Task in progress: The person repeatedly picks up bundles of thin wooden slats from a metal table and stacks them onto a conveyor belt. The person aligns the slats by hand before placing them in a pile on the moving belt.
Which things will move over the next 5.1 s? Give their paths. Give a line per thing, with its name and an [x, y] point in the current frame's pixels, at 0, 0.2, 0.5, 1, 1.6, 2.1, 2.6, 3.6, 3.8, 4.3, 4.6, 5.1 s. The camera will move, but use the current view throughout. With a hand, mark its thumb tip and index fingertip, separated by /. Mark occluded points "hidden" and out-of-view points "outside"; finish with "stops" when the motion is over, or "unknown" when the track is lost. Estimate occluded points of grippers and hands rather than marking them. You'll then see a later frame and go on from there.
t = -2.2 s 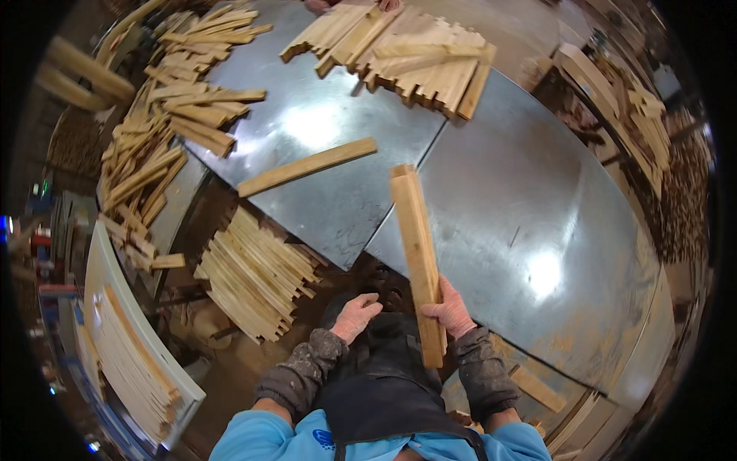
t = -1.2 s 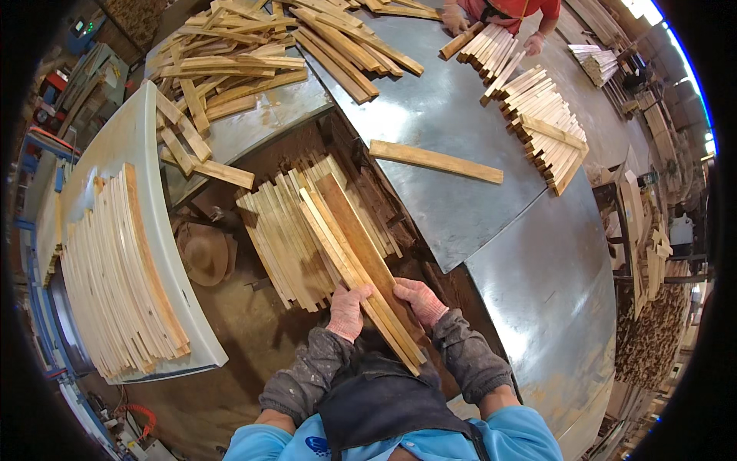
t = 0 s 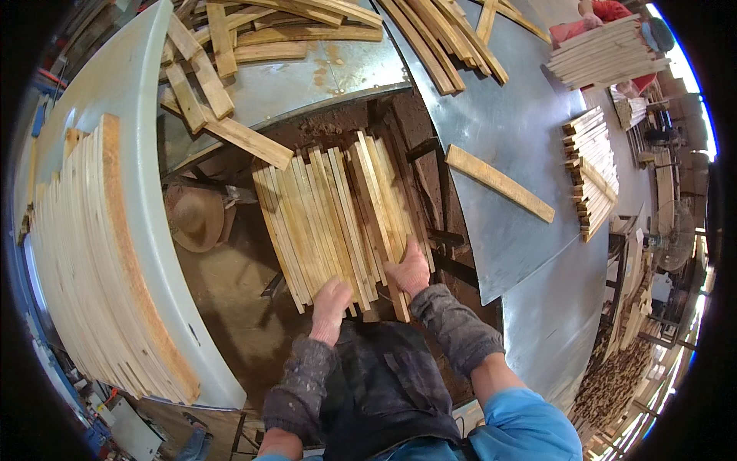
small bundle of wooden slats: [378, 221] [352, 222] [286, 238] [279, 245] hidden hidden hidden hidden hidden hidden hidden hidden
wide batch of pale wooden slats: [593, 184] [593, 184] [593, 184] [593, 184] [593, 184] [593, 184] [593, 184] [576, 293] [574, 287] [578, 289] [578, 289] [567, 310]
single knotted wooden slat: [599, 181] [599, 181] [599, 181] [599, 181] [599, 181] [599, 181] [599, 181] [571, 283] [565, 275] [564, 280] [564, 283] [549, 306]
left hand: [348, 288]/[339, 277] [324, 317]/[320, 310] [316, 342]/[310, 335] [319, 353]/[317, 353] [450, 298]/[442, 289] [526, 294]/[520, 283] [517, 301]/[511, 283] [564, 308]/[566, 288] [557, 299]/[558, 281] [552, 309]/[554, 295] [571, 307]/[568, 282] [551, 325]/[557, 297]
right hand: [386, 267]/[411, 237] [360, 271]/[385, 240] [297, 289]/[319, 257] [286, 289]/[290, 265] [492, 301]/[487, 289] [560, 320]/[557, 329] [550, 327]/[555, 337] [566, 337]/[563, 343] [569, 336]/[565, 339] [572, 334]/[567, 335] [580, 327]/[574, 330] [561, 348]/[554, 352]

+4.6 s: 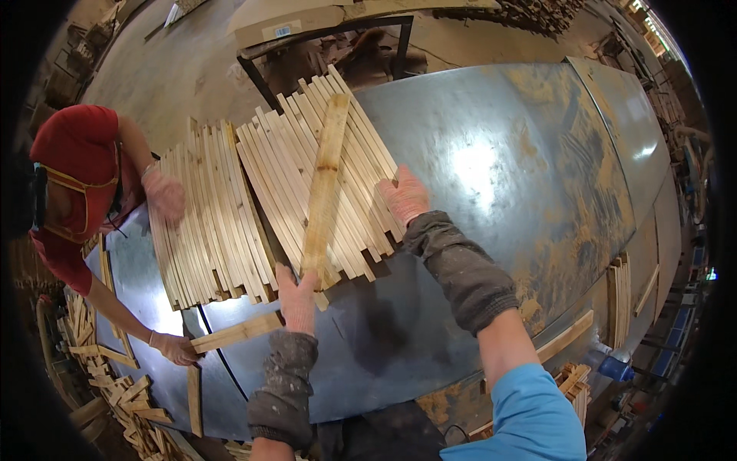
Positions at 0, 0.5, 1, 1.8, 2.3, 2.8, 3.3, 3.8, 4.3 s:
wide batch of pale wooden slats: [321, 180] [342, 231] [370, 330] [376, 337] stops
single knotted wooden slat: [326, 188] [354, 230] [386, 333] [397, 332] [450, 331] [539, 415] [554, 442] [554, 441] [557, 434]
left hand: [312, 269]/[282, 263] [340, 317]/[299, 299] [348, 411]/[318, 388] [354, 415]/[351, 400] [333, 392]/[315, 376] [329, 369]/[311, 350] [323, 365]/[311, 348] [320, 438]/[311, 426] [328, 443]/[318, 434]
right hand: [384, 180]/[400, 171] [410, 253]/[427, 245] [427, 367]/[438, 351] [374, 402]/[380, 389] [428, 419]/[435, 408] [526, 449]/[530, 440] [546, 450]/[550, 447] [559, 441]/[564, 436] [557, 426]/[574, 417]

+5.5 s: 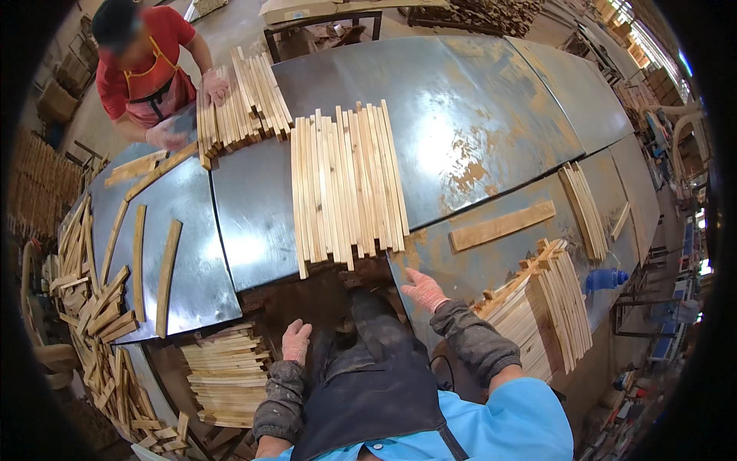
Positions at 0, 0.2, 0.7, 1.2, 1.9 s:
left hand: [307, 325]/[298, 319] [303, 303]/[290, 293] [296, 255]/[283, 250] [301, 216]/[278, 207] [328, 211]/[310, 206]
right hand: [402, 286]/[407, 266] [398, 267]/[403, 255] [404, 216]/[414, 211] [379, 188]/[392, 185] [397, 179]/[405, 186]

